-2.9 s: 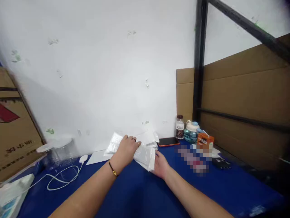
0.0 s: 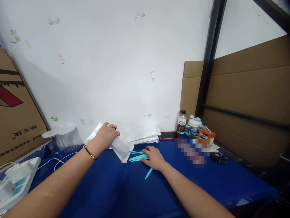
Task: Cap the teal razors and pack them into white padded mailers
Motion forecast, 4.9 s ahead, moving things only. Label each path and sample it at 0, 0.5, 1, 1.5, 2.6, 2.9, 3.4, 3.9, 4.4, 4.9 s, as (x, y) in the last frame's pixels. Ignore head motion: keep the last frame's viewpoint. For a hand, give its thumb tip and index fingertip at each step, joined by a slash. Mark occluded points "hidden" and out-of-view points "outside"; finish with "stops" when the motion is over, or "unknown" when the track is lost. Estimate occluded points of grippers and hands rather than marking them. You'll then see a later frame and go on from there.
white padded mailer: (112, 142) (111, 147) (129, 150) (131, 151) (125, 141) (123, 134) (120, 136) (134, 148) (131, 148) (104, 152)
left hand: (111, 137)/(118, 136) (98, 151)/(105, 143) (117, 152)/(123, 145) (120, 155)/(126, 147) (121, 136)/(130, 135) (124, 131)/(131, 131) (117, 133)/(124, 131) (125, 150)/(129, 143) (121, 153)/(124, 145) (109, 157)/(107, 139)
right hand: (142, 160)/(141, 151) (144, 155)/(142, 147) (143, 156)/(139, 150) (146, 154)/(144, 154) (152, 153)/(147, 152) (150, 155)/(146, 152) (149, 152)/(146, 150) (147, 155)/(146, 153) (151, 149)/(150, 150) (155, 150)/(154, 148)

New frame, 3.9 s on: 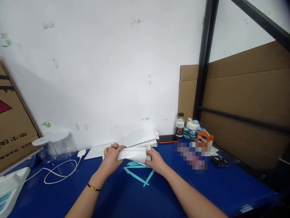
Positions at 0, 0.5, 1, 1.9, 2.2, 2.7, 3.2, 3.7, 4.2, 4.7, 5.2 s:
white padded mailer: (131, 154) (129, 153) (100, 160) (92, 166) stops
teal razor: hidden hidden hidden hidden hidden hidden (144, 171) (134, 156) hidden hidden hidden
teal razor: hidden hidden hidden hidden (142, 166) (138, 156) (135, 154) stops
left hand: (122, 157)/(126, 149) (118, 160)/(121, 150) (105, 165)/(103, 145) (140, 175)/(141, 165) (139, 168)/(139, 167) (134, 157)/(135, 157) (143, 169)/(141, 171) (132, 157)/(133, 157) (139, 167)/(139, 168) (140, 165)/(139, 165) (141, 168)/(141, 169)
right hand: (145, 161)/(144, 158) (150, 154)/(149, 155) (154, 156)/(153, 153) (150, 170)/(148, 160) (151, 166)/(151, 162) (154, 158)/(154, 156) (151, 169)/(152, 167) (155, 157)/(155, 155) (150, 166)/(151, 165) (155, 167)/(154, 165) (154, 169)/(154, 166)

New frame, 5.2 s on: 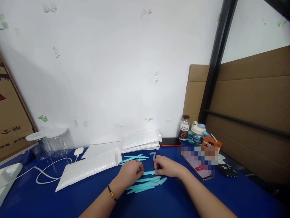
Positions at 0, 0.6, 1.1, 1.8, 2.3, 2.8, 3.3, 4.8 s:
teal razor: hidden hidden hidden (136, 189) (136, 189) (136, 189) (136, 189) (133, 154)
teal razor: hidden hidden hidden hidden (141, 184) (144, 173) hidden hidden
teal razor: hidden hidden hidden (145, 176) (136, 161) hidden hidden hidden
teal razor: (146, 173) (137, 163) hidden hidden hidden hidden hidden hidden
left hand: (142, 173)/(142, 174) (137, 165)/(138, 161) (138, 168)/(138, 168) (144, 177)/(142, 178) (135, 162)/(136, 160) (144, 174)/(141, 173) (131, 178)/(132, 170) (131, 153)/(128, 149)
right hand: (157, 175)/(156, 171) (156, 166)/(156, 164) (155, 168)/(156, 167) (154, 175)/(154, 174) (156, 164)/(157, 162) (152, 176)/(154, 175) (158, 159)/(157, 161) (159, 166)/(159, 165)

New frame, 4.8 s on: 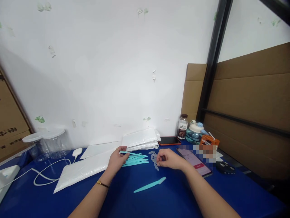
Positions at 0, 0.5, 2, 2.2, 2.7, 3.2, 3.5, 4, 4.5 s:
teal razor: (151, 185) (145, 175) (140, 168) (139, 169) (139, 169) (139, 176) stops
teal razor: (131, 154) hidden hidden hidden hidden hidden hidden (138, 169) (139, 170)
clear razor cap: (163, 179) (155, 175) (150, 168) (149, 169) (149, 168) (150, 174) stops
left hand: (129, 153)/(127, 149) (141, 172)/(141, 166) (133, 169)/(134, 170) (134, 169)/(134, 171) (133, 169)/(134, 171) (133, 167)/(134, 165) (130, 164)/(131, 163) (133, 170)/(134, 171) (135, 171)/(136, 173)
right hand: (158, 165)/(158, 164) (159, 177)/(157, 177) (156, 167)/(154, 170) (155, 168)/(152, 171) (154, 168)/(152, 170) (160, 158)/(158, 160) (158, 165)/(157, 165) (156, 166)/(155, 168) (151, 169)/(150, 171)

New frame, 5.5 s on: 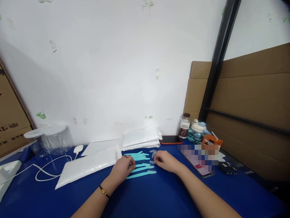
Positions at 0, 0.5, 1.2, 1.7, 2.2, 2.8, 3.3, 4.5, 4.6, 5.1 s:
teal razor: hidden hidden hidden hidden hidden (139, 161) (139, 161) (139, 164) (139, 166) (142, 169)
clear razor cap: (152, 162) (150, 165) (154, 169) stops
clear razor cap: hidden hidden (163, 157) (154, 161) (151, 167) stops
clear razor cap: hidden hidden hidden hidden hidden hidden (154, 158) (148, 163) (149, 164) (153, 167)
left hand: (134, 166)/(134, 166) (137, 167)/(136, 169) (131, 161)/(131, 160) (134, 165)/(134, 167) (136, 164)/(137, 163) (132, 162)/(132, 163) (131, 163)/(132, 164) (135, 166)/(135, 167) (136, 166)/(136, 167) (131, 160)/(132, 159)
right hand: (157, 161)/(156, 164) (153, 164)/(153, 167) (166, 158)/(165, 160) (158, 162)/(156, 164) (156, 159)/(154, 161) (159, 157)/(158, 158) (157, 159)/(155, 159) (154, 164)/(153, 165) (155, 164)/(153, 165) (158, 153)/(157, 154)

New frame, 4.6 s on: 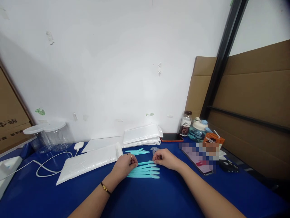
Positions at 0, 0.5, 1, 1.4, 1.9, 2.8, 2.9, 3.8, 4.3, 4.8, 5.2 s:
teal razor: hidden (137, 155) (140, 162) (142, 164) (144, 165) stops
teal razor: hidden hidden (139, 157) (139, 157) (139, 157) (141, 159) (141, 160) (142, 163) stops
teal razor: hidden hidden (135, 152) (135, 152) (135, 152) (135, 152) (135, 152) (137, 156) (140, 159) (142, 161) (142, 161)
clear razor cap: hidden (159, 149) (154, 158) (155, 160) (155, 165) stops
left hand: (137, 163)/(136, 164) (132, 156)/(133, 156) (135, 163)/(135, 163) (135, 166)/(134, 166) (138, 163)/(137, 161) (134, 161)/(135, 161) (136, 161)/(136, 161) (133, 156)/(132, 160) (136, 157)/(137, 162) (136, 156)/(139, 151) (133, 159)/(135, 159)
right hand: (156, 161)/(154, 162) (158, 151)/(158, 151) (157, 159)/(156, 159) (157, 162)/(158, 161) (154, 158)/(154, 158) (154, 159)/(153, 159) (153, 160)/(152, 160) (159, 154)/(158, 154) (154, 158)/(152, 158) (156, 150)/(151, 147) (160, 153)/(154, 151)

